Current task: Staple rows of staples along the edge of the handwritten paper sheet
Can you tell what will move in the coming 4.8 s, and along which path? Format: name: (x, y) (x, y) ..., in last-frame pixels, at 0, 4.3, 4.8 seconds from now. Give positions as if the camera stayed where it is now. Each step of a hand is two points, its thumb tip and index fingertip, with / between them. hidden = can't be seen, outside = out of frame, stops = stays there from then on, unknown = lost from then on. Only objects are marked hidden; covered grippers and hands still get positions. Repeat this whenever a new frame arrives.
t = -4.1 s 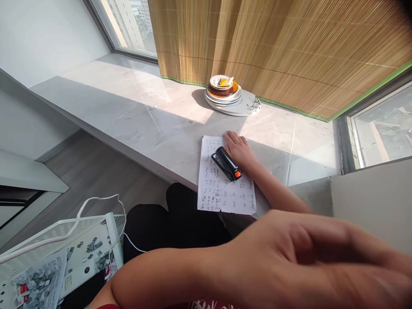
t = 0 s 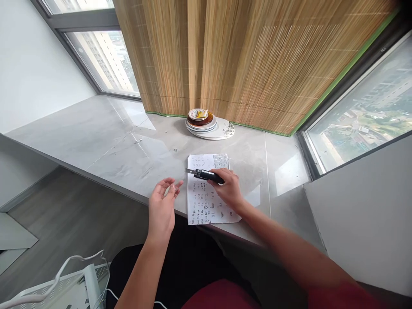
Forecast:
right hand: (211, 178)/(207, 173) (190, 156)/(185, 156) (189, 157)/(186, 156)

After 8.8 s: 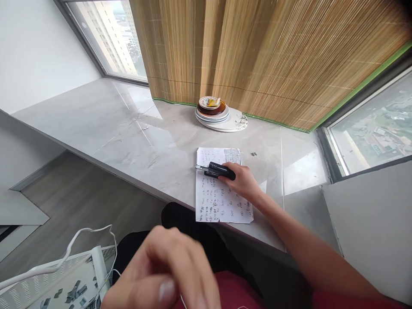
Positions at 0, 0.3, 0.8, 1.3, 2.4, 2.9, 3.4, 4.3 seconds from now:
black stapler with orange button: (220, 171) (242, 171) (260, 191) (259, 206) (263, 181) (255, 179) (253, 179) (257, 178)
left hand: (187, 284)/(221, 299) (201, 180)/(203, 170) (243, 200)/(249, 193) (248, 208)/(255, 196) (241, 205)/(254, 190) (244, 206)/(254, 189) stops
right hand: (222, 176)/(220, 169) (243, 174)/(240, 168) (259, 195)/(257, 187) (259, 206)/(254, 201) (259, 184)/(254, 174) (257, 181)/(245, 170) (257, 181)/(244, 171) (259, 184)/(249, 172)

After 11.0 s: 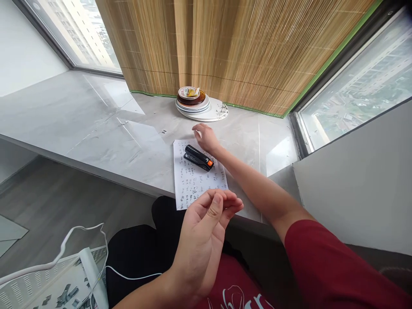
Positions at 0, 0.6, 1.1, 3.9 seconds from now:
left hand: (221, 192)/(232, 200) (179, 163)/(180, 155) (175, 164)/(175, 151) unknown
right hand: (195, 131)/(190, 133) (204, 156)/(200, 155) (204, 165)/(199, 156) (204, 129)/(203, 131)

